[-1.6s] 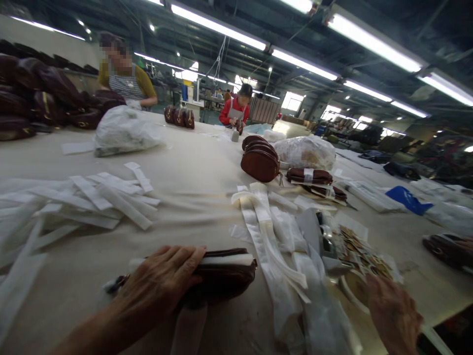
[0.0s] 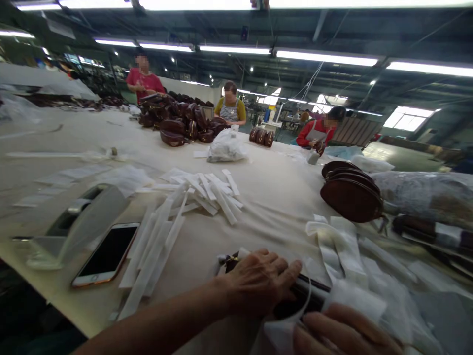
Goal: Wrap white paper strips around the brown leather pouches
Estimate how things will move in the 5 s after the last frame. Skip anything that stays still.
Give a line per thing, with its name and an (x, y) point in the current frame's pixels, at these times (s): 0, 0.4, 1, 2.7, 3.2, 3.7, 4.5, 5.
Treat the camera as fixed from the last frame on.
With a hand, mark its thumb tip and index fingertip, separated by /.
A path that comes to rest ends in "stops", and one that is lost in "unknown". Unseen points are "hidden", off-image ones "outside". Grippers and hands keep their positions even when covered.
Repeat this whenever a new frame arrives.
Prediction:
brown leather pouch: (285, 294) (288, 304) (280, 297) (292, 318) (283, 324) (282, 323) (281, 318) (279, 320)
wide white paper strip: (320, 267) (289, 266) (277, 317) (268, 281) (269, 269) (273, 267) (286, 273) (283, 285)
narrow white paper strip: (309, 288) (302, 285) (292, 281) (314, 264) hidden hidden hidden hidden
left hand: (294, 296)/(300, 263) (286, 287)/(289, 279) (291, 290)/(294, 247) (282, 266)/(293, 257) (285, 266)/(275, 270) (283, 271)/(277, 273) (275, 271)/(277, 273) (276, 272)/(277, 274)

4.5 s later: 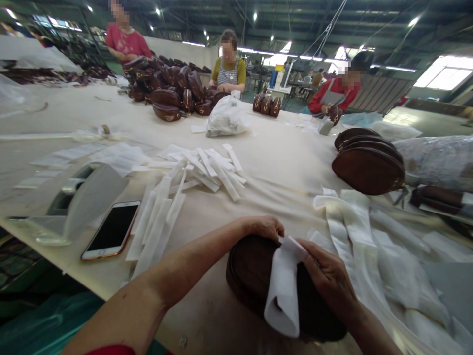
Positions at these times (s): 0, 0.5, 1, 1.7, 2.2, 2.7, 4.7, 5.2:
wide white paper strip: (291, 248) (287, 259) (288, 260) (290, 266) (290, 264) (288, 260) hidden hidden
left hand: (279, 245)/(281, 246) (280, 245)/(281, 247) (276, 246)/(282, 243) (277, 296)/(283, 294) (274, 302)/(288, 286) (271, 319)/(287, 296) unknown
right hand: (299, 250)/(288, 242) (298, 272)/(283, 266) (297, 283)/(282, 273) (301, 284)/(285, 274) (305, 301)/(290, 286) (308, 331)/(289, 288) outside unknown

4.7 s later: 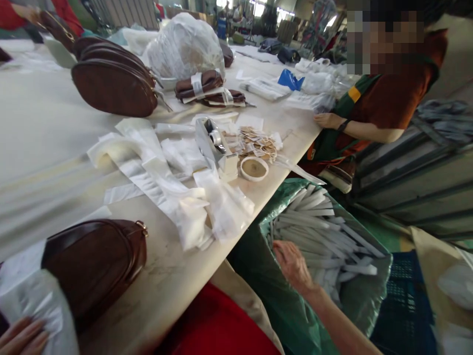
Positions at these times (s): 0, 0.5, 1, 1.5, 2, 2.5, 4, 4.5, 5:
brown leather pouch: hidden hidden (11, 314) (2, 317) (8, 320) (10, 316) outside (4, 324) (26, 313)
wide white paper strip: hidden hidden outside outside outside outside outside outside (1, 304)
long white paper strip: hidden hidden (216, 254) (98, 307) (89, 321) stops

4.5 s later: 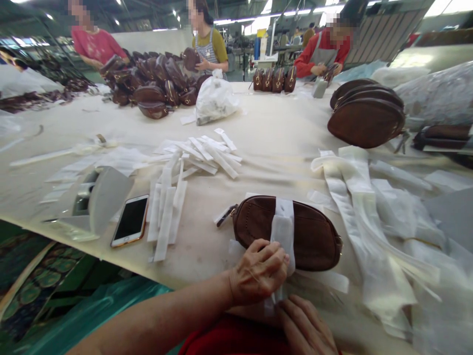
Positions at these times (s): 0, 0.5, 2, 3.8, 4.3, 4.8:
left hand: (285, 269)/(290, 263) (284, 269)/(287, 264) (281, 270)/(287, 262) (278, 262)/(295, 261) (283, 268)/(289, 260) (281, 269)/(286, 261)

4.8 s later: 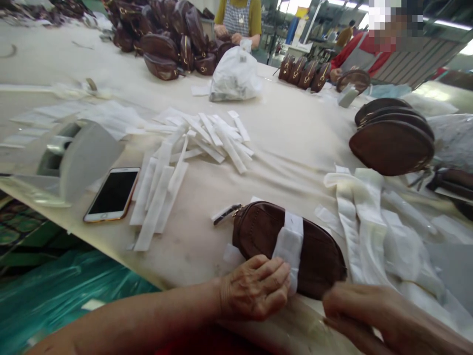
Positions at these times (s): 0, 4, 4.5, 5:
brown leather pouch: (290, 251) outside stops
wide white paper strip: (291, 237) outside stops
brown leather pouch: (390, 149) (398, 141) (383, 143) (351, 191)

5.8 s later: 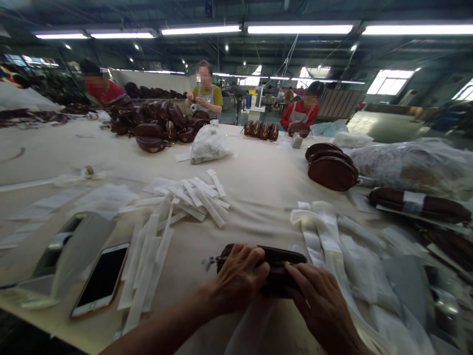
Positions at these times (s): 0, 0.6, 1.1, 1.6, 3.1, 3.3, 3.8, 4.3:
narrow white paper strip: (211, 208) (211, 208) (211, 208) (208, 211) (275, 255) (275, 256) (275, 254) (280, 253)
left hand: (270, 277)/(266, 273) (263, 265)/(260, 256) (246, 239)/(243, 237) (215, 204)/(211, 205) (267, 267)/(276, 248) (271, 272)/(277, 250) (268, 269)/(273, 248) (273, 273)/(274, 248)
right hand: (294, 285)/(289, 267) (276, 270)/(274, 252) unknown

